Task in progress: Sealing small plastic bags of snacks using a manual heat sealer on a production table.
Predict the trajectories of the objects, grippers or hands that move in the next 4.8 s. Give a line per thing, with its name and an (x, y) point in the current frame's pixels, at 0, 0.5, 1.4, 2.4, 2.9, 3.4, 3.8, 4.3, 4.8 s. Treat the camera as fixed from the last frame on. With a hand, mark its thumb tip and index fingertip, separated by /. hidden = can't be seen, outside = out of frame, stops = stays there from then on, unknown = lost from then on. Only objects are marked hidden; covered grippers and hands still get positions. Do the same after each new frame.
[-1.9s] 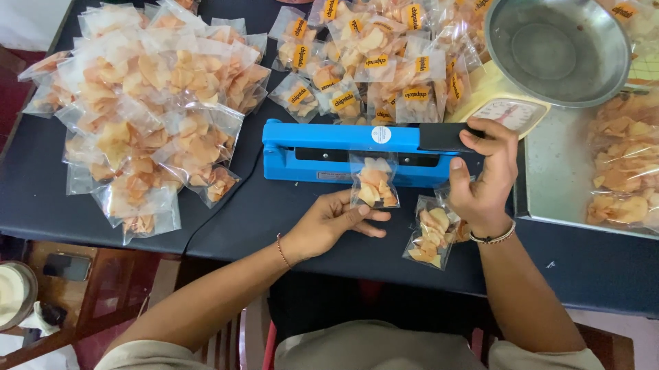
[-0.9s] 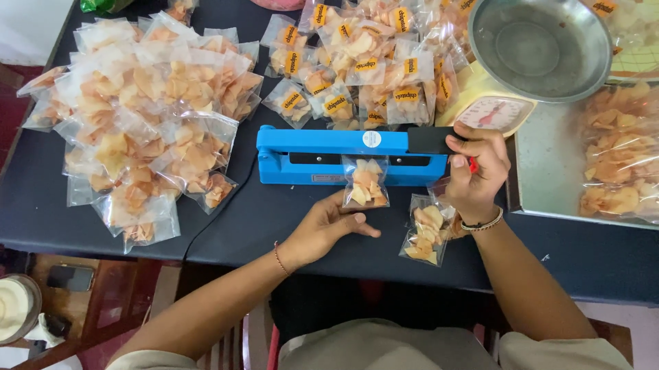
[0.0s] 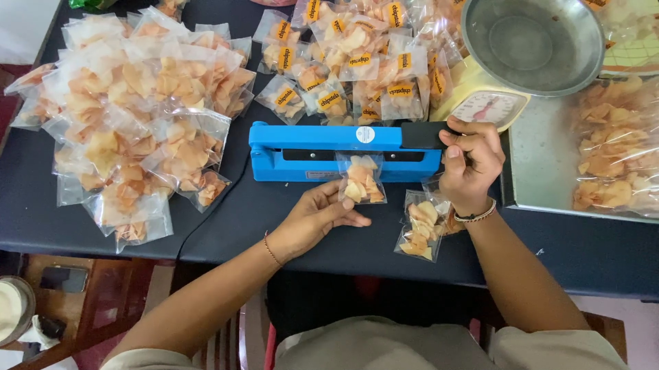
left hand: (352, 202)/(363, 181) (347, 199)/(361, 182) (345, 196)/(362, 180) (342, 211)/(346, 167) (350, 220)/(346, 161) (347, 216)/(348, 157) (345, 209)/(350, 150) (347, 204)/(354, 148) (362, 231)/(359, 167)
right hand: (453, 144)/(439, 135) (452, 148)/(444, 131) (402, 180)/(397, 160) (395, 180)/(384, 154) (393, 183)/(379, 155) (389, 186)/(378, 156) (388, 189)/(380, 153) (388, 186)/(379, 153) (400, 176)/(384, 158)

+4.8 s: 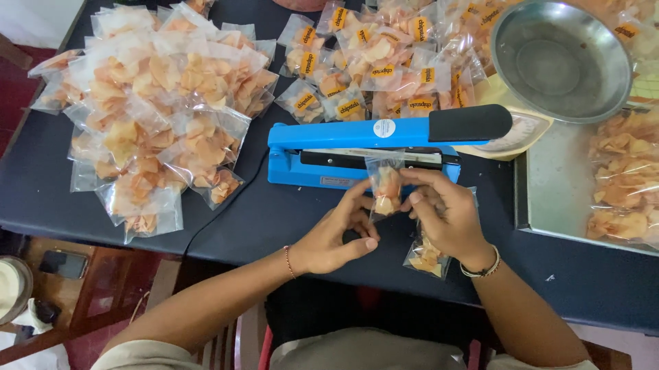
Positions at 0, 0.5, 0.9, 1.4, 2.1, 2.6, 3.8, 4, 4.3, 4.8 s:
small clear bag of chips: (386, 187) (369, 210) (370, 219) (373, 223) (375, 222) (382, 229) (407, 227) (403, 223) (398, 232) (398, 232)
left hand: (374, 243)/(375, 178) (352, 197)/(357, 190) (359, 200)/(365, 194) (372, 216)/(379, 211) (376, 224)/(379, 210) (376, 227)/(378, 219) (378, 232)/(386, 221) (382, 250)/(392, 234) (378, 244)/(387, 242) (380, 251)/(354, 246)
right hand: (416, 191)/(401, 171) (388, 217)/(388, 213) (394, 213)/(401, 191) (383, 215)/(382, 215) (385, 218)/(384, 218) (398, 219)/(395, 220) (431, 195)/(422, 185) (520, 166)/(501, 162) (601, 131)/(620, 121) (602, 135)/(645, 121)

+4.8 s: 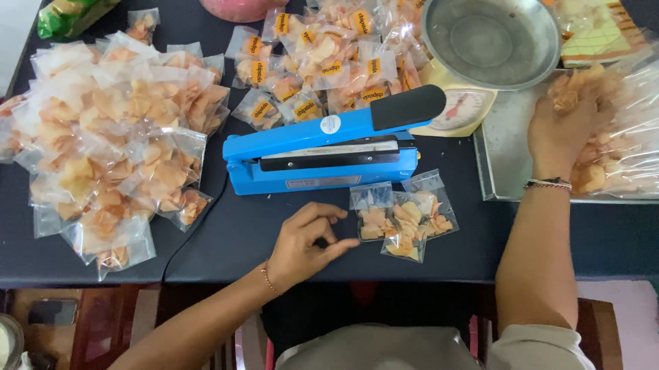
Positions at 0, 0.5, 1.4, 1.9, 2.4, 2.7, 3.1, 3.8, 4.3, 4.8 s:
small clear bag of chips: (592, 85) (559, 115) (341, 200) (336, 201) (337, 208) (340, 208) (330, 201) (332, 192) (335, 187) (340, 184)
left hand: (355, 245)/(328, 245) (334, 222)/(335, 208) (331, 207)/(336, 203) (331, 210)/(325, 200) (344, 226)/(314, 173) (341, 216)/(330, 198) (333, 204)/(320, 192) (336, 212)/(310, 181) (337, 205)/(332, 174) (339, 209)/(337, 178)
right hand: (550, 97)/(585, 79) (576, 122)/(580, 115) (358, 201)/(357, 193) (353, 201)/(354, 191) (362, 203)/(364, 193) (357, 200)/(361, 180) (350, 210)/(342, 191) (351, 210)/(343, 174) (359, 203)/(356, 160) (425, 129)/(415, 125)

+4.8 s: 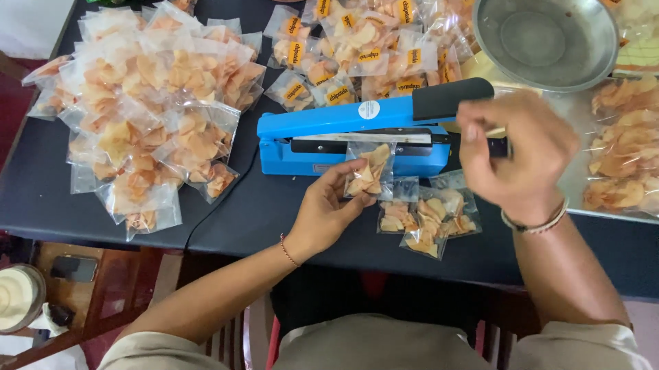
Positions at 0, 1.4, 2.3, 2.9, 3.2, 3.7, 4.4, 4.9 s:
left hand: (366, 196)/(367, 165) (371, 198)/(367, 158) (367, 196)/(366, 159) (363, 198)/(364, 154) (362, 201)/(364, 155) (355, 203)/(357, 158) (351, 200)/(356, 164) (353, 206)/(360, 170)
right hand: (474, 119)/(461, 116) (405, 108)/(410, 115) (407, 110)/(416, 130) (396, 114)/(402, 118) (393, 117)/(400, 115) (402, 121)/(411, 137) (389, 141)/(403, 127) (384, 144)/(401, 125)

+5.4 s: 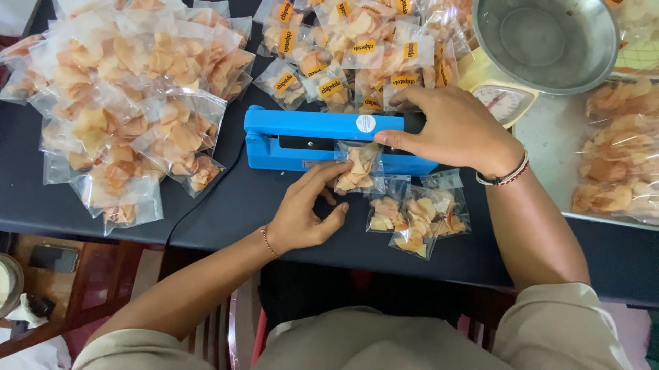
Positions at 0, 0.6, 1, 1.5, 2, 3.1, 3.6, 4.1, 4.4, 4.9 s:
left hand: (342, 202)/(349, 162) (346, 205)/(350, 168) (345, 201)/(347, 164) (343, 200)/(345, 160) (343, 201)/(346, 165) (335, 186)/(325, 164) (342, 190)/(341, 169) (345, 195)/(346, 164) (343, 198)/(345, 164) (344, 200)/(343, 160)
right hand: (375, 138)/(392, 108) (425, 94)/(409, 76) (462, 84)/(445, 62) (436, 89)/(427, 79) (432, 114)/(444, 91) (383, 134)/(392, 105) (385, 141)/(394, 120) (379, 128)/(377, 91) (382, 128)/(371, 89) (387, 127)/(371, 92)

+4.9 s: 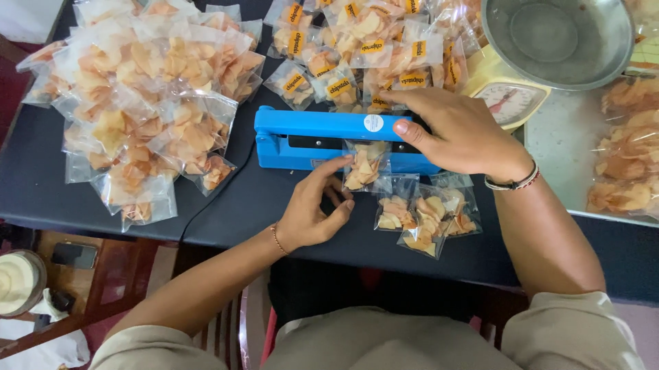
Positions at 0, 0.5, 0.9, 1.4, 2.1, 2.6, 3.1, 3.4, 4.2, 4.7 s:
right hand: (394, 127)/(379, 93) (451, 107)/(452, 64) (396, 221)/(379, 177) (392, 213)/(369, 146) (392, 213)/(369, 145) (398, 208)/(377, 143) (403, 210)/(381, 148) (401, 209)/(381, 150) (413, 213)/(383, 152) (409, 218)/(382, 155)

